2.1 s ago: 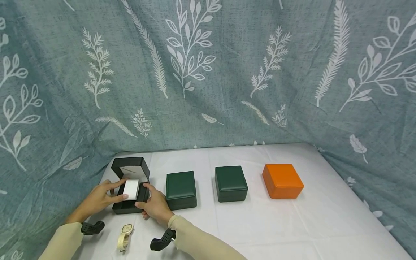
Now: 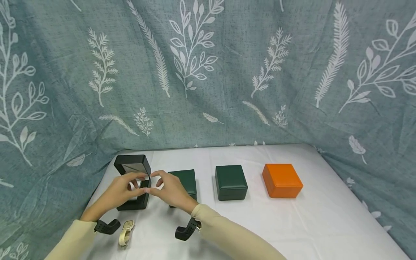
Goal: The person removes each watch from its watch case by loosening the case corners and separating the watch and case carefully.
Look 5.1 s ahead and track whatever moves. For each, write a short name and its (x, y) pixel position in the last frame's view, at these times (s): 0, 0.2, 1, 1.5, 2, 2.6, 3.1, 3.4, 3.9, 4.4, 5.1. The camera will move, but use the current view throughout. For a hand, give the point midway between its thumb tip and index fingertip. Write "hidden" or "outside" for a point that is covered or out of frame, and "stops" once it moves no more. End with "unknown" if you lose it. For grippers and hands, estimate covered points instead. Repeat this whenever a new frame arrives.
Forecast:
left hand: (154, 180) (160, 182) (173, 181) (176, 180) (178, 179) (178, 180) (177, 182) (177, 184) (180, 186) stops
right hand: (156, 180) (159, 180) (179, 175) (188, 175) (191, 178) (192, 183) stops

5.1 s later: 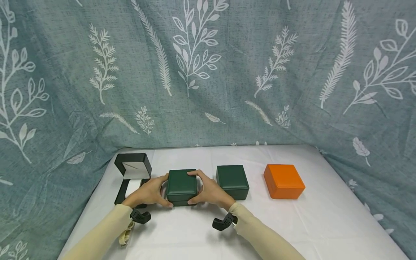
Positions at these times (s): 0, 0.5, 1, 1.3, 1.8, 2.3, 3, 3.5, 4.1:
right hand: (194, 185) (194, 184) (193, 181) (193, 178) (194, 175) (194, 172) (196, 166) (198, 163) (202, 159)

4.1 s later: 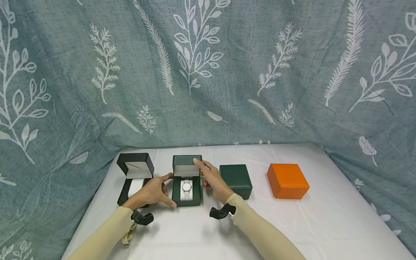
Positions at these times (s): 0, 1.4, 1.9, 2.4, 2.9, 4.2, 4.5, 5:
right hand: (204, 159) (202, 172) (200, 179) (199, 183) stops

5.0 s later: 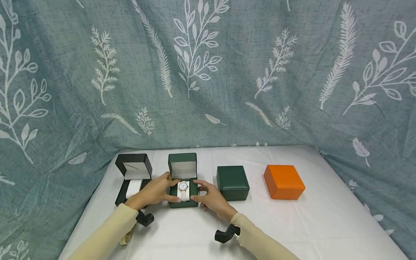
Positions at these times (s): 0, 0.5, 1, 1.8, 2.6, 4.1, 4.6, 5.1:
right hand: (197, 186) (197, 186) (197, 186) (197, 187) (197, 186) (190, 188) stops

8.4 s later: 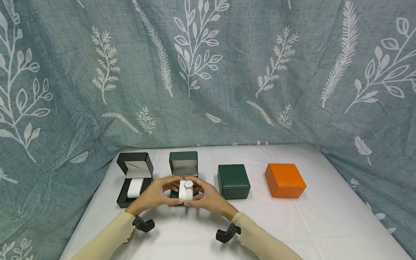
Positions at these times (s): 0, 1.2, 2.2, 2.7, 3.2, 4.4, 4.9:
round watch with white strap: (188, 186) (189, 187) (196, 187) (196, 193) (194, 198) (189, 213) (189, 215)
right hand: (191, 188) (192, 189) (198, 190) (199, 196) (197, 201) (193, 212) (192, 213)

